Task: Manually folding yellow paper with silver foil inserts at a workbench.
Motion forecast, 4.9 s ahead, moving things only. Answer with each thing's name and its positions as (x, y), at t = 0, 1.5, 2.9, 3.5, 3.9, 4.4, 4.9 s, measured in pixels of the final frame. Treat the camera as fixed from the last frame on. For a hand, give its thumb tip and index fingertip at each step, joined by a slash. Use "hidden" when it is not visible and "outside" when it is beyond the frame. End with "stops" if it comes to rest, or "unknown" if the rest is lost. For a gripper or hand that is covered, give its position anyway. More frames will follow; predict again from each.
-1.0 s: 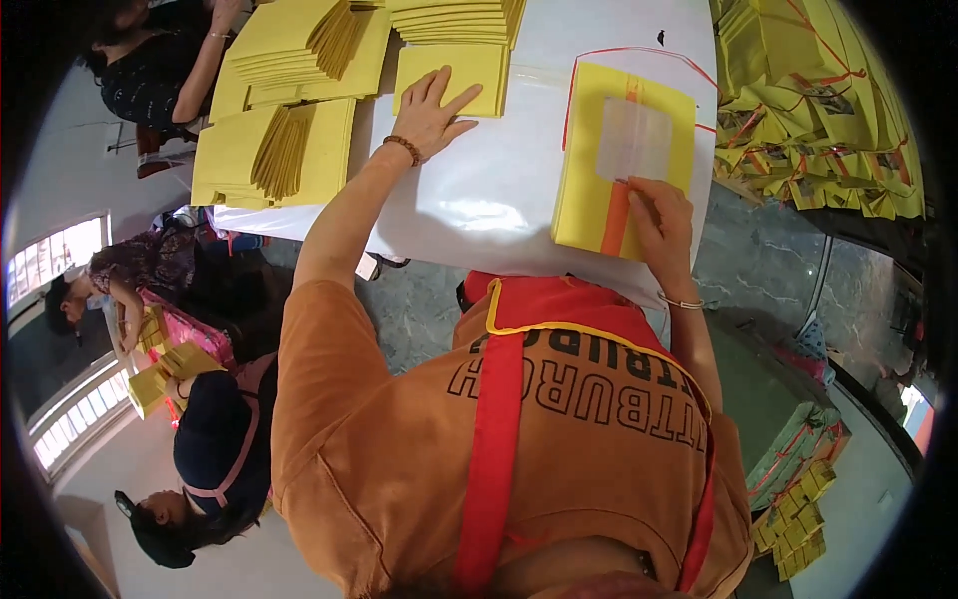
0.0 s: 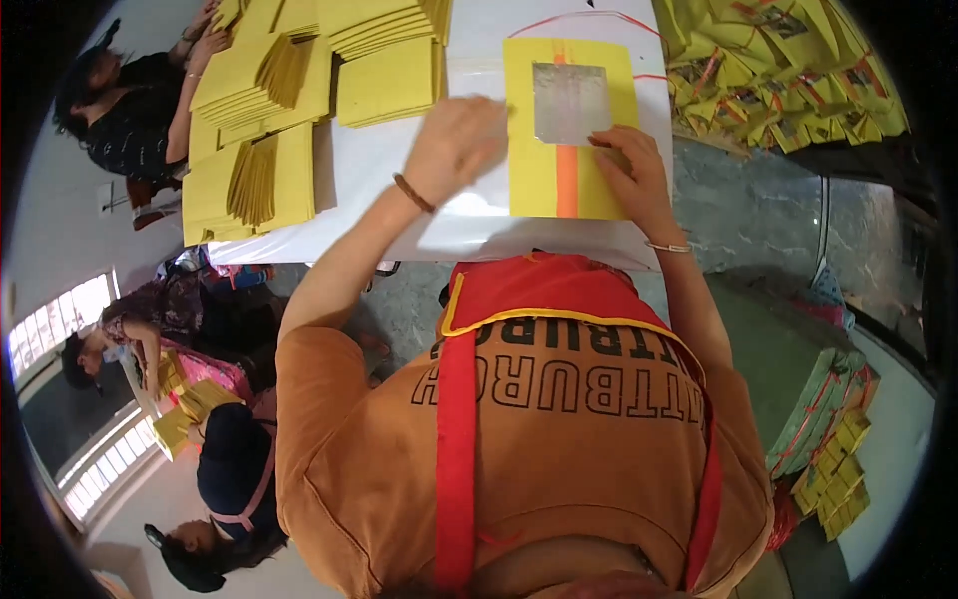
left hand: (495, 148)/(501, 109) (535, 158)/(534, 164) (541, 187)/(550, 177) (550, 223)/(574, 176) (550, 188)/(545, 175) (544, 193)/(567, 172) (539, 213)/(558, 185)
right hand: (602, 158)/(599, 138) (603, 179)/(599, 145) (639, 165)/(615, 142) (630, 144)/(611, 159) (662, 134)/(618, 160) (661, 132)/(612, 157) (672, 131)/(617, 153)

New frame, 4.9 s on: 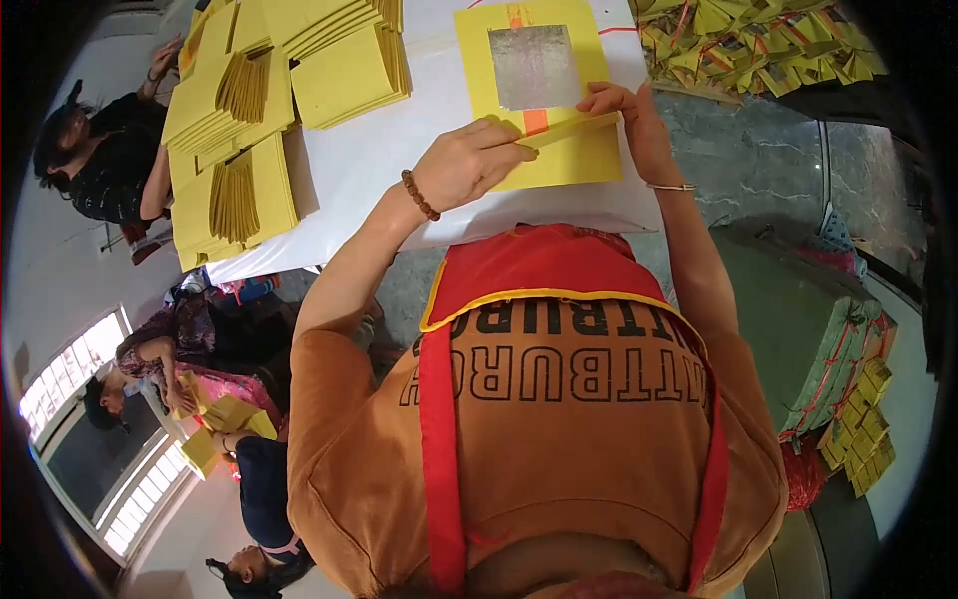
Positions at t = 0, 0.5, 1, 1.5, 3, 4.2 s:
left hand: (516, 185)/(530, 153) (517, 167)/(518, 157) (494, 136)/(496, 131) (518, 182)/(533, 149) (501, 141)/(498, 129) (487, 153)/(505, 126)
right hand: (645, 81)/(590, 112) (643, 81)/(588, 110) (584, 132)/(582, 93) (587, 129)/(581, 102) (601, 126)/(586, 92) (602, 165)/(596, 149)

